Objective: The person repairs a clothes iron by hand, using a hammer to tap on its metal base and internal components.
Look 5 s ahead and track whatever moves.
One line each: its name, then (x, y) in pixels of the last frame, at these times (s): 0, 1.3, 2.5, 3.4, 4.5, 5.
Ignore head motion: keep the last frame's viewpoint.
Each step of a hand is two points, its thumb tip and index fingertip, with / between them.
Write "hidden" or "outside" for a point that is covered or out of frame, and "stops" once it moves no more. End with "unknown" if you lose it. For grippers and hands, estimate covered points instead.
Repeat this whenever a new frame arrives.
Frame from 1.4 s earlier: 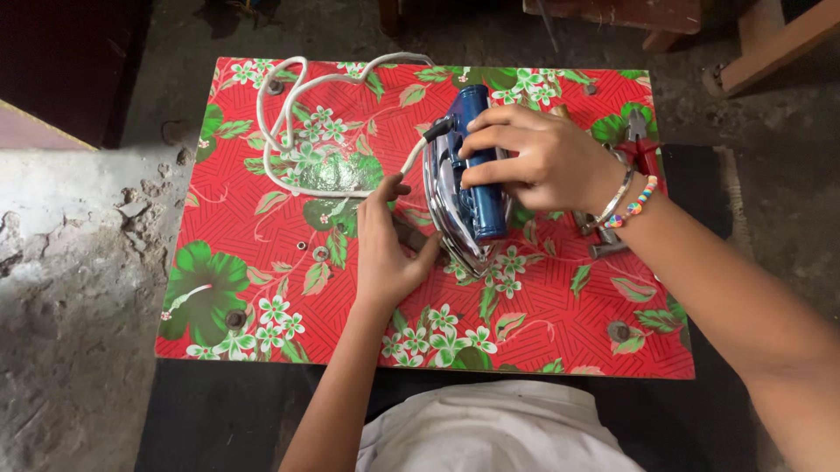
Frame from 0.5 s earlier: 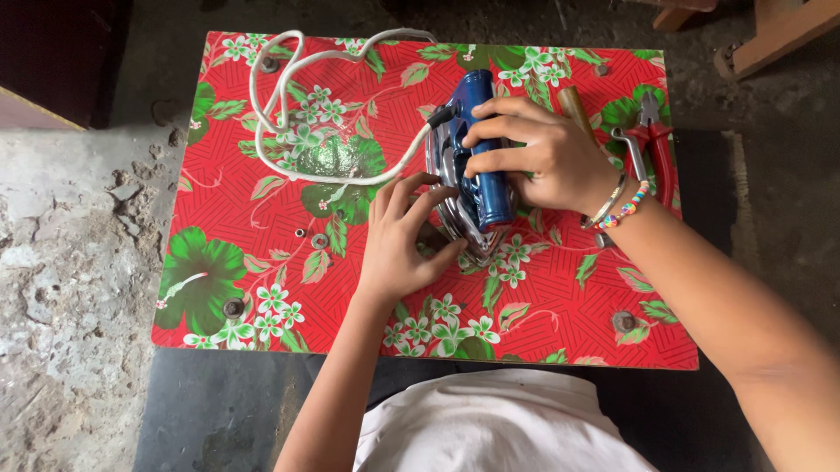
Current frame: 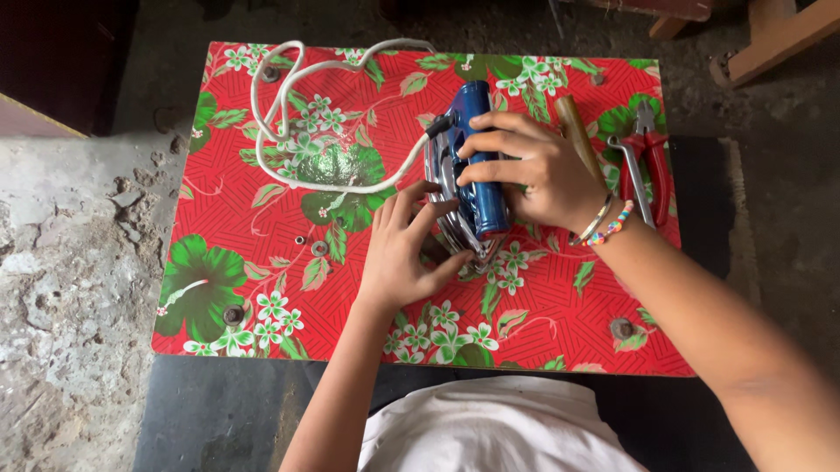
blue and chrome clothes iron: (470, 173) (474, 177) (475, 170) (477, 168) (481, 164) (480, 152)
left hand: (468, 257)/(451, 203) (320, 259)/(309, 242) (486, 230)/(478, 181) (502, 230)/(431, 152) (477, 287)/(431, 184) (479, 284)/(461, 221)
right hand: (490, 181)/(465, 180) (581, 133)/(546, 107) (513, 221)/(523, 175) (503, 204)/(526, 155) (500, 156)/(480, 116) (510, 99)/(484, 45)

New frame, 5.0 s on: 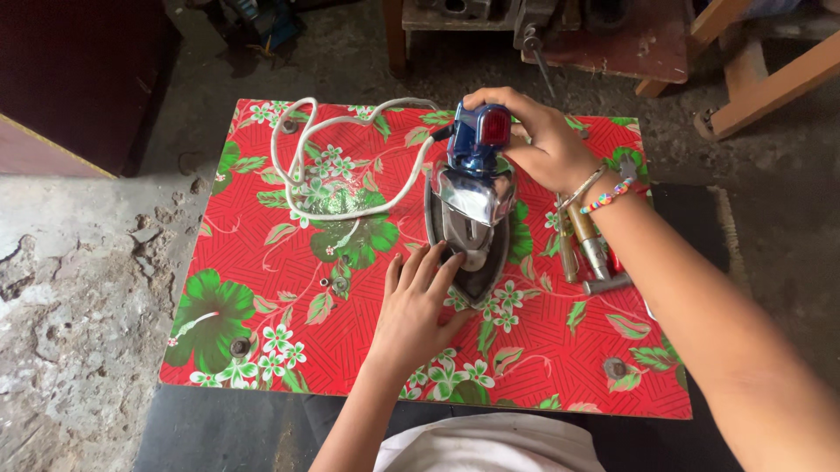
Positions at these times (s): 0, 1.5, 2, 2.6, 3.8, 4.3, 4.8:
blue and chrome clothes iron: (472, 190) (473, 190) (474, 192) (474, 198) (480, 205) (473, 200) (471, 199)
left hand: (475, 311)/(457, 252) (473, 219)/(465, 211) (465, 218)/(467, 202) (454, 228)/(457, 214) (448, 256)/(435, 213) (466, 244)/(445, 209) (492, 242)/(470, 217)
right hand: (498, 146)/(473, 102) (486, 140)/(472, 102) (492, 138)/(476, 96) (496, 168)/(482, 128) (523, 211)/(496, 191) (505, 206)/(481, 187) (517, 207)/(520, 179)

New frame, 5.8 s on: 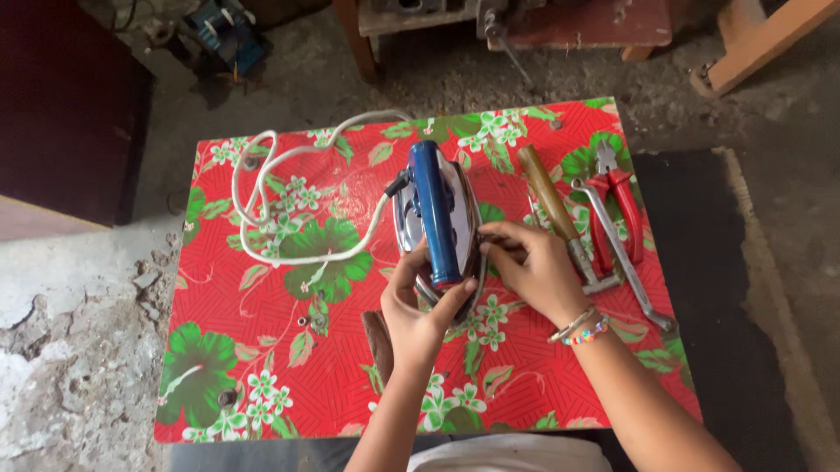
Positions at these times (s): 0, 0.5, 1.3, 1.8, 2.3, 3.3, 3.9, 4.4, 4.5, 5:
left hand: (470, 286)/(437, 245) (476, 294)/(445, 258) (472, 297)/(447, 266) (471, 295)/(444, 259) (470, 296)/(445, 263) (471, 296)/(446, 261) (428, 298)/(397, 273) (460, 239)/(416, 191) (457, 237)/(414, 190) (446, 215)/(419, 192)
right hand: (487, 252)/(481, 233) (490, 250)/(483, 232) (489, 252)/(482, 234) (489, 250)/(484, 235) (487, 252)/(479, 237) (476, 258)/(466, 248) (487, 254)/(473, 244) (477, 276)/(470, 250) (476, 279)/(471, 254) (474, 283)/(468, 255)

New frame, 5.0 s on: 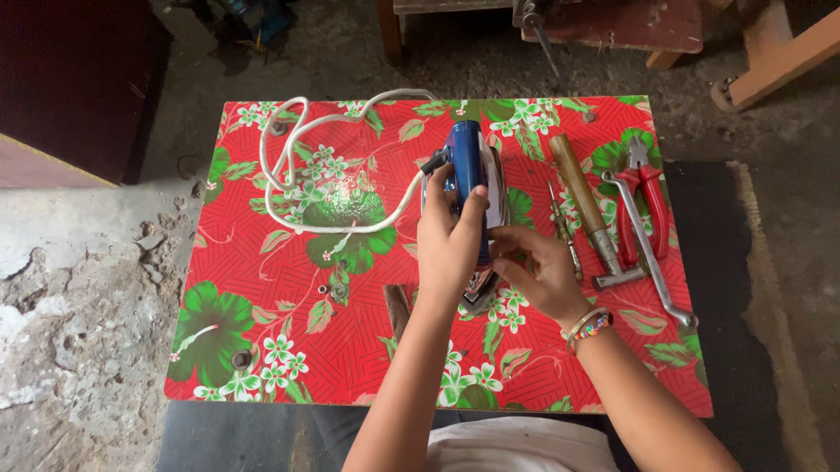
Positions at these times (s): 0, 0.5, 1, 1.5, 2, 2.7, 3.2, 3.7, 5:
left hand: (480, 191)/(451, 167) (472, 195)/(450, 171) (476, 194)/(450, 171) (469, 195)/(453, 172) (457, 222)/(459, 197) (462, 206)/(459, 193) stops
right hand: (497, 264)/(492, 236) (496, 274)/(492, 239) (532, 256)/(494, 237) (555, 232)/(505, 228) (510, 233)/(499, 218) stops

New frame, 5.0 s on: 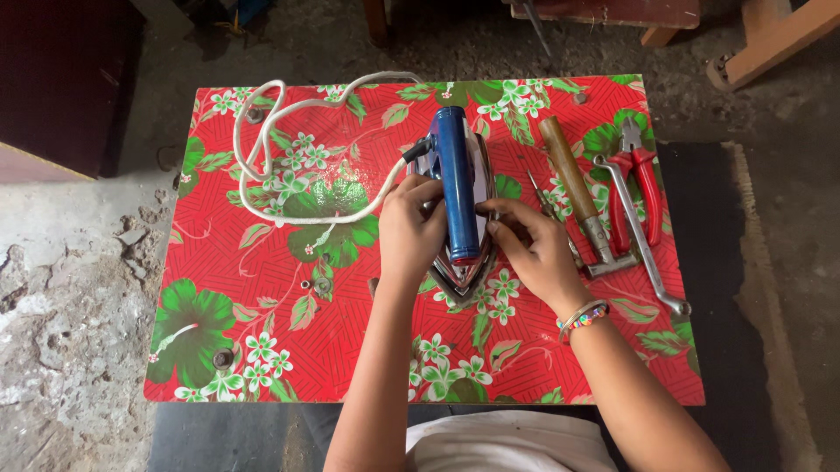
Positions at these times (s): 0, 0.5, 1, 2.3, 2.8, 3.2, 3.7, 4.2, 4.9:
wooden-handled hammer: (579, 194) (579, 194) (579, 194) (579, 194) (579, 194) (579, 189) (604, 176) (556, 213) (557, 221)
left hand: (445, 201)/(447, 187) (444, 202)/(448, 187) (445, 202)/(447, 186) (487, 223)/(424, 154) (475, 227)/(431, 148) (484, 225)/(430, 155) (490, 231)/(425, 169) (486, 236)/(427, 171) (483, 237)/(425, 171)
right hand: (496, 224)/(484, 208) (496, 224)/(485, 208) (518, 216)/(513, 204) (629, 230)/(634, 209) (625, 219)/(600, 195) (597, 192)/(556, 190) (612, 181)/(585, 170) (551, 218)/(531, 172) (549, 222)/(528, 175)

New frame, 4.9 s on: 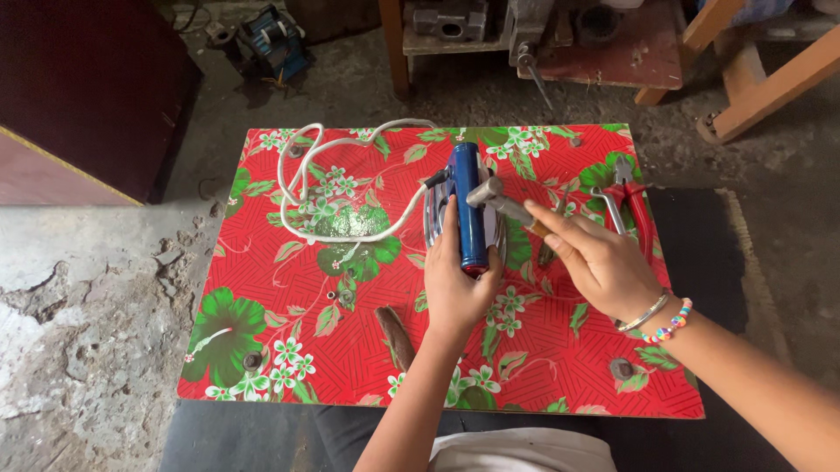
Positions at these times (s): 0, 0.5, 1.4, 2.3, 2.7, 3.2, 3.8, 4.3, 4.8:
blue and chrome clothes iron: (467, 220) (465, 220) (452, 245) (449, 243) (464, 221) (457, 178) (453, 155) stops
wooden-handled hammer: (558, 236) (586, 212) (559, 234) (568, 210) (535, 194) (533, 170) (525, 140) (521, 144) (521, 147)
left hand: (494, 254)/(445, 195) (488, 256)/(447, 195) (417, 285)/(440, 215) (409, 285)/(435, 217) (432, 258)/(439, 205) (424, 203)/(438, 162) (415, 172)/(427, 140) stops
right hand: (552, 241)/(533, 199) (588, 212)/(580, 175) (569, 223)/(545, 198) (564, 212)/(554, 177) (536, 201)/(530, 169) (528, 178)/(522, 145) (525, 157)/(526, 152) (514, 170)/(522, 163) (512, 171)/(521, 158)

